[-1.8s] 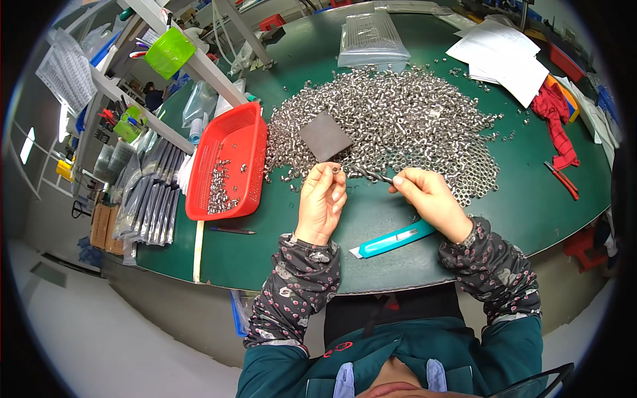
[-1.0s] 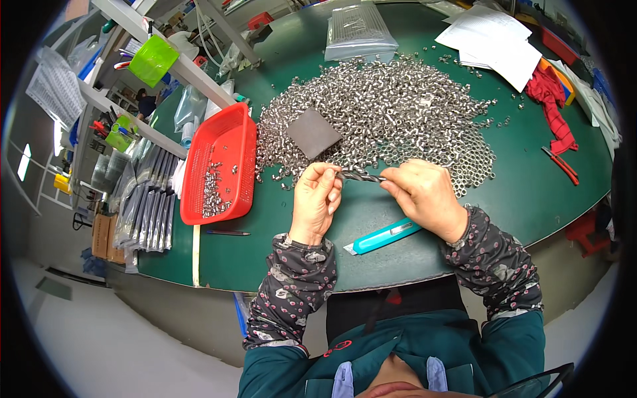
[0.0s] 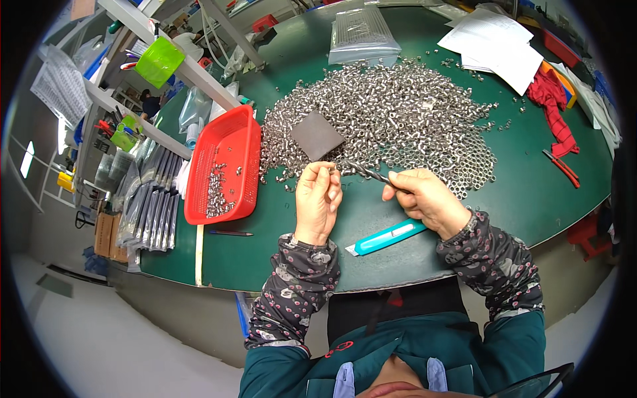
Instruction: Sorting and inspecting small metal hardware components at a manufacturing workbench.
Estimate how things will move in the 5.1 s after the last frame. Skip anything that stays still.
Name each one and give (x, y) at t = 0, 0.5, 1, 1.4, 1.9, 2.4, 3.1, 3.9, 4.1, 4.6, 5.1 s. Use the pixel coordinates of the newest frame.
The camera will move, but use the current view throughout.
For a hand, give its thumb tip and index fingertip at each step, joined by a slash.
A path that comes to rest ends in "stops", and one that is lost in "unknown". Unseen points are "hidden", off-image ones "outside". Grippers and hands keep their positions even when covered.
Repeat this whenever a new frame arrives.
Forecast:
dark twist drill bit: (378, 177) (381, 176) (394, 197) (404, 156) (406, 161) (388, 170) (376, 177) (375, 181) (373, 183) (373, 183) (394, 163)
left hand: (322, 169)/(330, 166) (324, 170)/(333, 169) (330, 170)/(331, 168) (370, 205)/(366, 200) (333, 176)/(338, 175) (325, 171)/(333, 169) (330, 174)/(337, 172) (334, 176)/(337, 175) (332, 175)/(335, 174) (332, 174)/(334, 172) (326, 173)/(333, 172)
right hand: (391, 174)/(387, 199) (393, 176)/(393, 193) (407, 189)/(406, 184) (411, 160)/(411, 154) (408, 164)/(407, 158) (398, 176)/(400, 167) (397, 183)/(396, 174) (391, 189)/(394, 182) (388, 191)/(393, 187) (388, 182)/(389, 198) (394, 165)/(390, 179)

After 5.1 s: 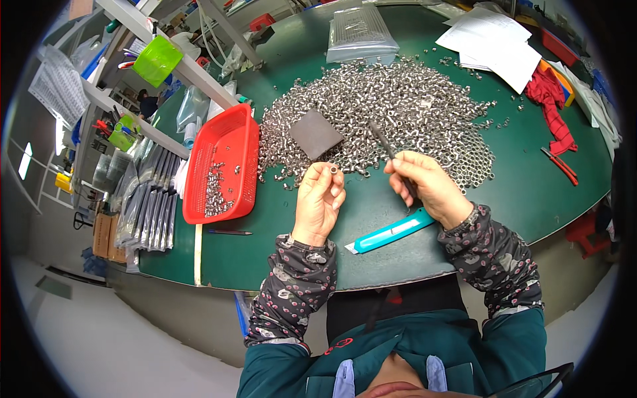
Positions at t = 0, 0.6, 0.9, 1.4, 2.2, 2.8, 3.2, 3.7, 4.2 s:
dark twist drill bit: (392, 159) (395, 182) (392, 221) (406, 184) (399, 190) (400, 205) (398, 209) (408, 143) (387, 164)
teal utility knife: (390, 233) (390, 233) (388, 235) (385, 184) (383, 189) (385, 208) (385, 225) (397, 222) (397, 222)
small metal ring: (333, 170) (339, 172) (332, 170) (332, 170) (337, 179) (325, 172) (313, 169) hidden hidden
left hand: (325, 170)/(332, 169) (331, 172)/(338, 173) (323, 169)/(330, 170) (320, 167)/(329, 166) (328, 168)/(338, 179) (318, 165)/(329, 183) (305, 163)/(319, 170) (363, 178)/(364, 169) (335, 164)/(342, 164)
right hand: (393, 161)/(389, 176) (392, 190)/(406, 190) (402, 241)/(401, 214) (397, 199)/(396, 178) (395, 203)/(394, 184) (403, 219)/(399, 200) (398, 227)/(401, 208) (402, 164)/(409, 163) (403, 175)/(393, 159)

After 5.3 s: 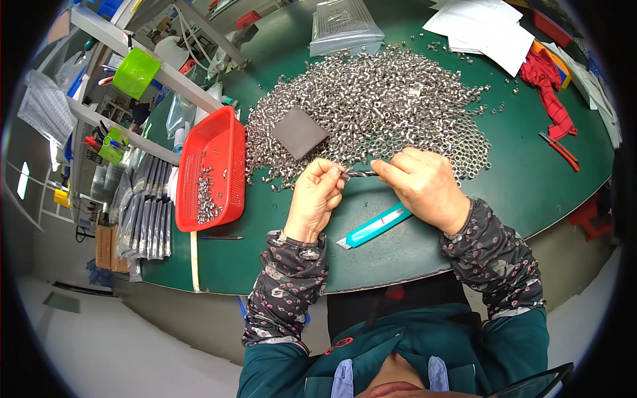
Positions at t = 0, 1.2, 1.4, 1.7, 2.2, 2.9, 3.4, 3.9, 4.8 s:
dark twist drill bit: (370, 174) (369, 183) (370, 185) (369, 185) (372, 168) (390, 218) (398, 179) (396, 178) (393, 186)
teal utility knife: (381, 224) (381, 224) (381, 224) (381, 224) (381, 224) (380, 224) (370, 178) stops
small metal ring: (343, 172) (338, 173) (338, 172) (336, 170) (320, 163) (321, 161) (320, 161) (324, 167) (323, 166)
left hand: (336, 169)/(339, 170) (333, 171)/(333, 168) (333, 172)/(333, 167) (333, 175)/(331, 169) (310, 160)/(318, 159) (309, 158)/(318, 158) (309, 158)/(316, 157) (313, 159)/(322, 160) (312, 158)/(323, 164)
right hand: (393, 179)/(383, 169) (376, 182)/(372, 197) (377, 182)/(374, 201) (376, 179)/(373, 204) (375, 176)/(378, 180) (396, 233)/(398, 206) (386, 191)/(379, 170) (389, 193)/(376, 171) (396, 187)/(380, 163)

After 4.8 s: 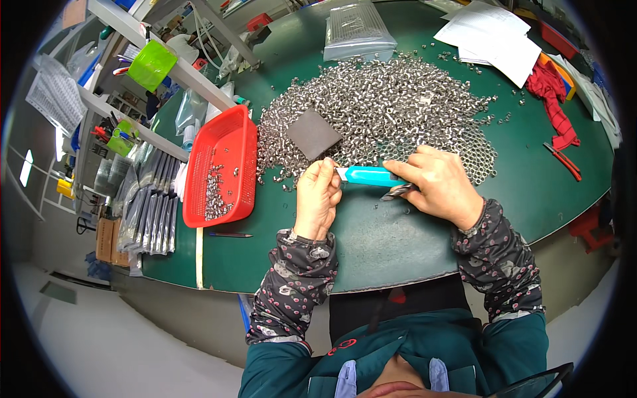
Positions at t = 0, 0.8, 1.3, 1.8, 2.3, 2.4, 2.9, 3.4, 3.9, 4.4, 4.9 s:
small metal ring: (335, 168) (335, 172) (336, 172) (335, 171) (337, 178) (338, 178) (342, 182) (346, 187) (333, 171) stops
left hand: (325, 159)/(335, 167) (325, 158)/(336, 170) (327, 158)/(334, 172) (324, 158)/(333, 175) (333, 161)/(333, 182) (334, 162)/(333, 183) (341, 169)/(335, 183) (349, 174)/(338, 190) (322, 157)/(333, 171) (322, 160)/(328, 161) (322, 161)/(333, 164)
right hand: (406, 191)/(392, 167) (398, 196)/(393, 175) (407, 191)/(393, 170) (406, 195)/(391, 176) (408, 194)/(395, 176) (410, 194)/(396, 176) (407, 190)/(396, 168) (412, 174)/(397, 158) (406, 182)/(395, 157) (396, 192)/(390, 168) (400, 185)/(395, 159)

